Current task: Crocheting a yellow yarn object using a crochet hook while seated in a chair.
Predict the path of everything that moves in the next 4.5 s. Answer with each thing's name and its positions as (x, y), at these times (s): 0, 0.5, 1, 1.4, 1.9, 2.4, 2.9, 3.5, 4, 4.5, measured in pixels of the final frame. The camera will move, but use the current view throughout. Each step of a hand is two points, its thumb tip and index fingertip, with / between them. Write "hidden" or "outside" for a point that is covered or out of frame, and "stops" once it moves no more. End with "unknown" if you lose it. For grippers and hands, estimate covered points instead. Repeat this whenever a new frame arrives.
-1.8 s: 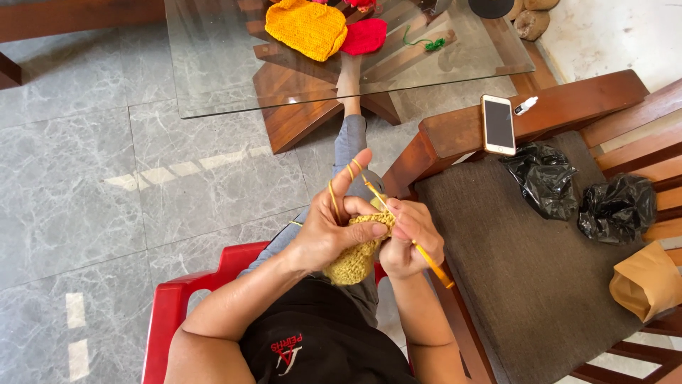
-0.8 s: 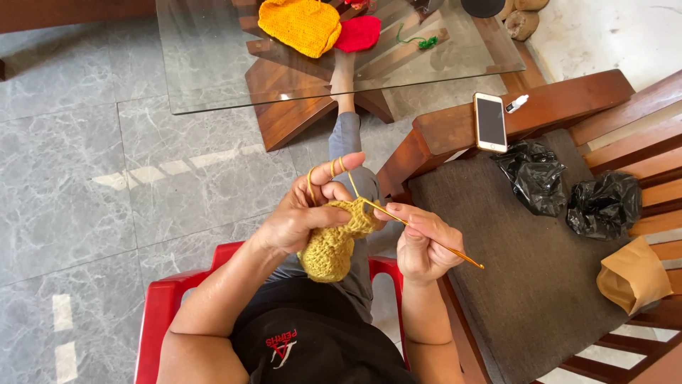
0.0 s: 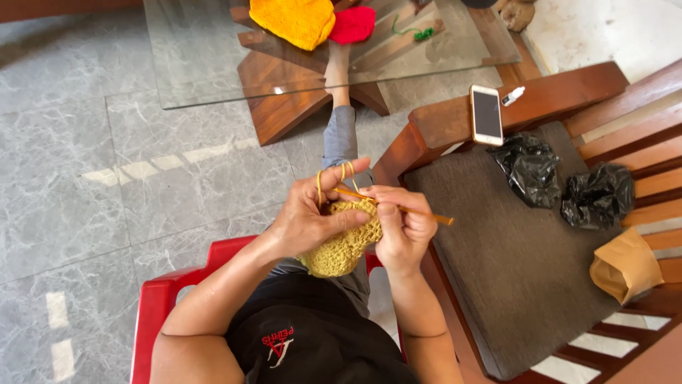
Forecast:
yellow crochet piece: (343, 243) (308, 225) (330, 200) (357, 171) (373, 153) (376, 148) (367, 148) (335, 157) (309, 181) (300, 176)
orange crochet hook: (394, 206) (352, 168) (404, 147) (417, 124) (400, 123) (401, 124) (397, 123) (375, 124) (348, 139) (330, 141)
white smartphone: (486, 115) (486, 115) (486, 115) (486, 115) (470, 54) (456, 70) (458, 72) (422, 76) stops
left hand: (370, 225)/(368, 162) (305, 177)/(303, 185) (373, 148)/(357, 158) (389, 132)/(377, 143) (379, 124)/(370, 139) (380, 122)/(373, 131) (376, 121)/(368, 130) (351, 125)/(342, 135) (314, 151)/(296, 163) (301, 158)/(267, 96)
right hand: (384, 204)/(381, 199) (345, 229)/(355, 227) (388, 172)/(387, 156) (460, 98)/(462, 100) (474, 83)/(482, 83) (455, 108)/(463, 108) (444, 122)/(450, 121) (383, 141)/(380, 133) (321, 141)/(315, 135) (322, 137)/(308, 129)

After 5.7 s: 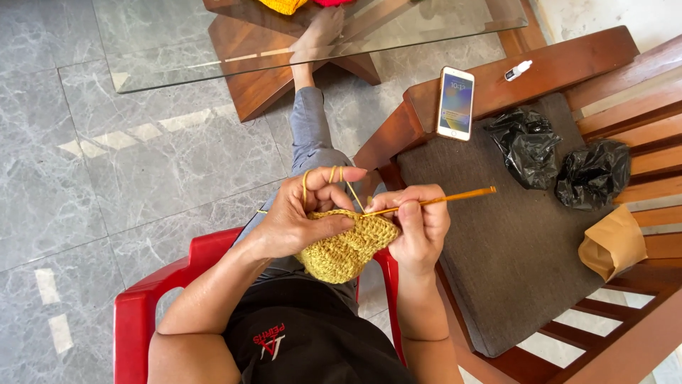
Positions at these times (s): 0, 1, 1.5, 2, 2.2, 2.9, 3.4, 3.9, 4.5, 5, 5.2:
yellow crochet piece: (343, 247) (334, 253) (341, 248) (344, 242) (356, 242) (353, 257) (354, 247) (355, 242) (341, 240) (334, 253) (345, 243)
orange crochet hook: (428, 202) (425, 231) (404, 233) (407, 246) (409, 244) (453, 244) (453, 239) (395, 222) (424, 234) (438, 233) (407, 221)
left hand: (356, 226)/(364, 169) (359, 222)/(355, 192) (362, 223)/(356, 191) (313, 203)/(336, 214) (353, 256)/(370, 179) (372, 224)/(372, 149) (365, 218)/(371, 160) (385, 223)/(373, 159) (362, 211)/(360, 154) (349, 216)/(354, 185) (378, 220)/(372, 184)
right hand: (411, 200)/(403, 201) (390, 216)/(383, 214) (383, 219)/(376, 209) (404, 255)/(402, 250) (407, 250)/(404, 247) (468, 258)/(449, 242) (474, 249)/(453, 239) (381, 216)/(385, 211) (432, 248)/(422, 234) (456, 241)/(433, 230) (416, 224)/(399, 214)

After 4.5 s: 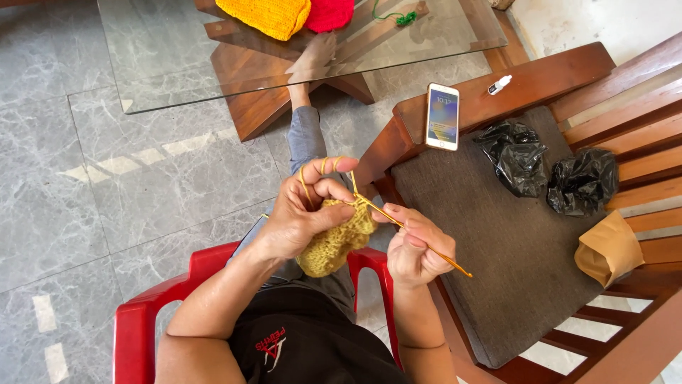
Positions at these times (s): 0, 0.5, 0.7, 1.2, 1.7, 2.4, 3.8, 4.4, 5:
yellow crochet piece: (335, 241) (328, 255) (339, 244) (372, 269) (362, 256) (349, 251) (351, 255) (353, 256) (334, 245)
orange crochet hook: (413, 235) (426, 232) (396, 220) (415, 230) (419, 260) (429, 217) (417, 222) (411, 236) (420, 234)
left hand: (354, 213)/(350, 160) (342, 219)/(346, 190) (369, 222)/(362, 188) (319, 213)/(324, 239) (375, 242)/(371, 156) (359, 222)/(363, 173) (356, 232)/(355, 220) (373, 229)/(360, 167) (352, 219)/(350, 167)
right hand: (421, 247)/(412, 235) (442, 238)/(422, 230) (404, 223)/(389, 215) (434, 222)/(413, 227) (400, 242)/(397, 236) (452, 216)/(431, 212) (421, 221)/(408, 218) (408, 230)/(412, 229) (424, 234)/(416, 227)

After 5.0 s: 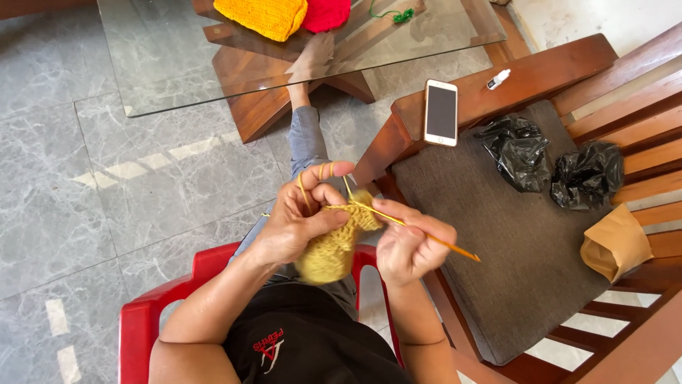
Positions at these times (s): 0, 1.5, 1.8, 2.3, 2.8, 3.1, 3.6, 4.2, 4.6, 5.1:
yellow crochet piece: (332, 243) (336, 247) (337, 243) (329, 250) (331, 238) (326, 226) (323, 232) stops
orange crochet hook: (418, 231) (381, 221) (369, 224) (403, 241) (455, 229) (464, 220) (416, 208) (415, 208) (414, 209) (382, 208)
left hand: (350, 217)/(347, 166) (359, 216)/(345, 157) (360, 215)/(345, 156) (351, 221)/(350, 169) (354, 210)/(346, 155) (344, 199)/(338, 153) (338, 194)/(346, 178) (343, 199)/(351, 183) (344, 200)/(350, 185) (346, 209)/(341, 160)
right hand: (421, 231)/(413, 224) (372, 222)/(376, 212) (360, 226)/(364, 221) (401, 244)/(396, 234) (466, 234)/(452, 224) (479, 228)/(463, 220) (423, 210)/(411, 204) (420, 209)/(410, 205) (418, 210)/(408, 206) (380, 212)/(366, 198)

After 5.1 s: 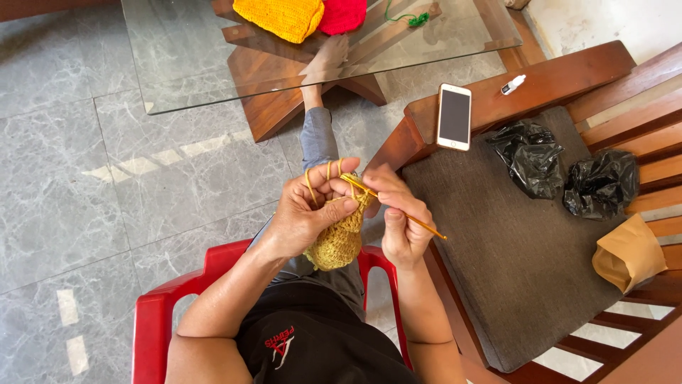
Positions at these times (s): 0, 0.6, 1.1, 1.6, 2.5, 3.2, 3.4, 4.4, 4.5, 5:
yellow crochet piece: (338, 233) (357, 244) (360, 248) (348, 255) (346, 244) (351, 252) (352, 247) (328, 260) (328, 260) (335, 255)
orange crochet hook: (394, 207) (415, 215) (412, 222) (430, 211) (399, 231) (400, 228) (393, 219) (442, 235) (440, 226) (423, 215)
left hand: (358, 208)/(354, 159) (348, 182)/(351, 181) (372, 230)/(367, 157) (369, 224)/(374, 175) (367, 210)/(363, 170) (376, 219)/(341, 144) (380, 222)/(326, 135) (359, 235)/(358, 150) (360, 234)/(358, 149) (363, 221)/(351, 146)
right hand: (393, 211)/(378, 197) (434, 216)/(414, 211) (406, 218)/(402, 210) (451, 213)/(433, 209) (394, 239)/(392, 225) (384, 218)/(389, 215) (385, 217)/(389, 211) (451, 240)/(438, 236) (455, 233)/(437, 227) (441, 218)/(425, 213)

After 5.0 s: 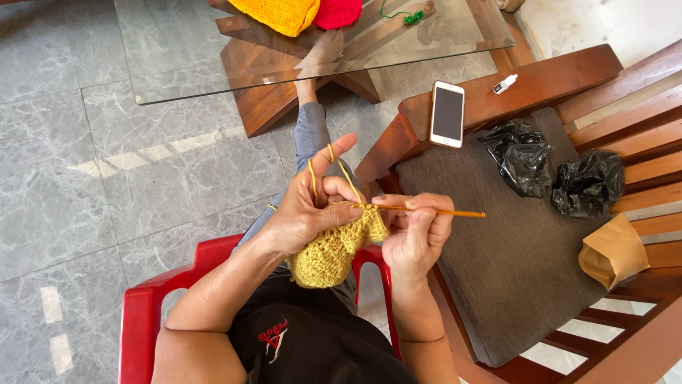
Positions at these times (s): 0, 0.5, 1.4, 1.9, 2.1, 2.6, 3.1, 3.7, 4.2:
yellow crochet piece: (332, 250) (347, 244) (342, 248) (334, 245) (333, 248) (350, 221) (344, 234) stops
orange crochet hook: (420, 210) (422, 197) (424, 207) (427, 231) (427, 222) (412, 214) (413, 206) (412, 189) (403, 193)
left hand: (361, 215)/(350, 140) (333, 189)/(332, 217) (356, 225)/(337, 139) (353, 223)/(344, 142) (355, 226)/(349, 146) (363, 212)/(330, 137) (363, 211)/(338, 139) (363, 214)/(352, 149) (361, 209)/(357, 147)
right hand: (438, 213)/(422, 209) (431, 195)/(415, 199) (432, 207)/(418, 205) (425, 229)/(417, 226) (431, 220)/(419, 217) (413, 211)/(401, 207) (417, 204)/(405, 202) (424, 183)/(412, 185) (417, 186)/(406, 186)

